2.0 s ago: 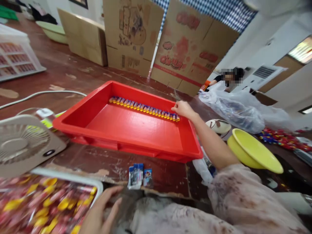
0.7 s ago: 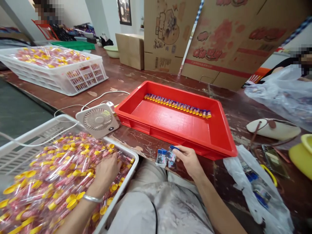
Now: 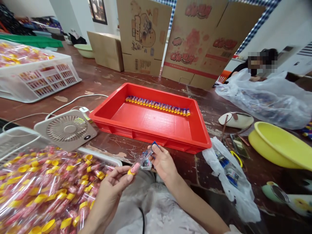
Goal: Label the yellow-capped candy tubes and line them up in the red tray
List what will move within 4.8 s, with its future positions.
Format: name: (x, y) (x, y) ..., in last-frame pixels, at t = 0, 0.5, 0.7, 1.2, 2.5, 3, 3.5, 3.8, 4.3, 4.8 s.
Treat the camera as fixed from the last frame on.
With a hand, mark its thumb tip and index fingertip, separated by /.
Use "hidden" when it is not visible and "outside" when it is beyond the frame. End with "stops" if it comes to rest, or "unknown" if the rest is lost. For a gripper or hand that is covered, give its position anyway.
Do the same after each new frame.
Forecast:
yellow-capped candy tube: (135, 168) (136, 169) (135, 170) (134, 165) (152, 137) (177, 120) (188, 113) stops
blue label sleeve: (150, 151) (149, 152) (147, 153) (140, 157) (156, 133) (178, 118) (188, 111) stops
left hand: (134, 174)/(132, 168) (135, 175)/(132, 169) (136, 176)/(132, 167) (132, 174)/(131, 162) (123, 169)/(122, 161) unknown
right hand: (153, 146)/(154, 147) (144, 154)/(142, 154) (142, 156)/(138, 155) (133, 164)/(131, 162) (148, 139)/(149, 134) (183, 107)/(185, 107) (181, 104)/(185, 105) (158, 153)/(161, 158) (151, 155)/(154, 162) (154, 153)/(158, 156)

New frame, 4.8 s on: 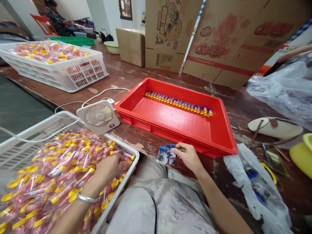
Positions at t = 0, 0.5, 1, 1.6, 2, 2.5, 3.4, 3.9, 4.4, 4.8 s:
yellow-capped candy tube: hidden (131, 154) (153, 162) (152, 161) (150, 158) (150, 154) (181, 125) hidden hidden hidden
blue label sleeve: (172, 151) (173, 148) (166, 147) (159, 149) (156, 150) (153, 151) (185, 122) hidden hidden hidden
left hand: (125, 160)/(124, 162) (135, 157)/(133, 151) (154, 166)/(152, 159) (155, 165)/(151, 159) (150, 163)/(151, 153) (148, 160)/(147, 156) unknown
right hand: (171, 149)/(175, 152) (170, 146)/(170, 149) (168, 144)/(167, 146) (155, 154)/(150, 154) (154, 155)/(150, 152) (150, 157)/(147, 155) (180, 125)/(178, 120) unknown

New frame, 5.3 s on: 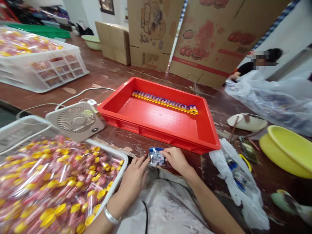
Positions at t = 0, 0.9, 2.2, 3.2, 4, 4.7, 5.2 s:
yellow-capped candy tube: hidden (97, 161) (141, 169) (138, 162) (138, 158) (178, 105) hidden
blue label sleeve: (159, 155) (160, 152) (149, 154) (144, 155) (141, 154) (181, 104) hidden
left hand: (143, 167)/(148, 157) (112, 158)/(108, 157) (147, 174)/(146, 171) (134, 168)/(134, 160) (134, 164)/(132, 162) unknown
right hand: (161, 151)/(166, 160) (158, 149)/(160, 153) (150, 152)/(151, 155) (140, 163)/(138, 158) (135, 162)/(134, 158) (171, 112)/(173, 109) (186, 103)/(189, 103)

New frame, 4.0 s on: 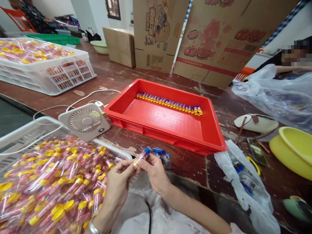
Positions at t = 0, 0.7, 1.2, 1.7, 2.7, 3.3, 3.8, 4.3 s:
yellow-capped candy tube: (141, 157) (181, 107) hidden hidden hidden hidden hidden hidden
blue label sleeve: (144, 154) (183, 105) hidden hidden hidden hidden hidden hidden
blue label sleeve: hidden hidden hidden hidden (166, 158) (162, 157) (159, 157) (156, 150)
right hand: (139, 162)/(138, 157) (174, 113)/(175, 110) (190, 103)/(192, 103) (184, 106)/(187, 109) (162, 150)/(164, 152) (161, 153)/(162, 153) (160, 152)/(160, 154) (161, 145)/(161, 148)

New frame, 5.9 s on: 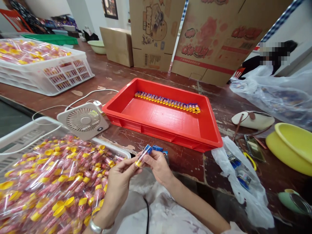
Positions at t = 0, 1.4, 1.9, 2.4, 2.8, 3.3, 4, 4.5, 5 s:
yellow-capped candy tube: (142, 157) (192, 99) hidden hidden hidden hidden hidden hidden hidden
blue label sleeve: (146, 152) (193, 96) hidden hidden hidden hidden hidden hidden hidden
yellow-capped candy tube: hidden hidden hidden hidden hidden hidden (96, 170) (152, 170) (143, 166)
blue label sleeve: hidden (164, 156) (164, 156) (164, 156) (164, 158) (171, 155) (163, 151) (148, 154) (141, 152)
right hand: (144, 156)/(140, 156) (189, 97)/(193, 97) (186, 100)/(188, 99) (184, 98)/(187, 102) (166, 152)/(167, 151) (169, 153)/(172, 153) (161, 152)/(161, 154) (154, 152)/(160, 158) (176, 165)/(179, 180)

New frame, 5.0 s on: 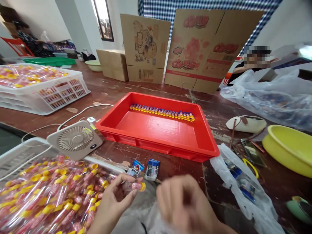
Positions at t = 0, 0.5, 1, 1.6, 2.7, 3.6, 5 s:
yellow-capped candy tube: (136, 187) (138, 186) (139, 184) (138, 181) (133, 177) (135, 176) (178, 105)
blue label sleeve: (136, 169) (147, 164) (149, 164) (145, 167) (139, 169) (141, 170) (179, 103)
left hand: (138, 188)/(134, 184) (139, 185)/(141, 174) (141, 189)/(141, 183) (140, 187)/(135, 180) (131, 183)/(131, 178) (132, 181)/(130, 177) unknown
right hand: (168, 186)/(173, 202) (147, 166)/(145, 170) (149, 161)/(150, 164) (144, 171)/(138, 173) (131, 180)/(131, 177) (135, 176)/(136, 167) (175, 103)/(177, 102)

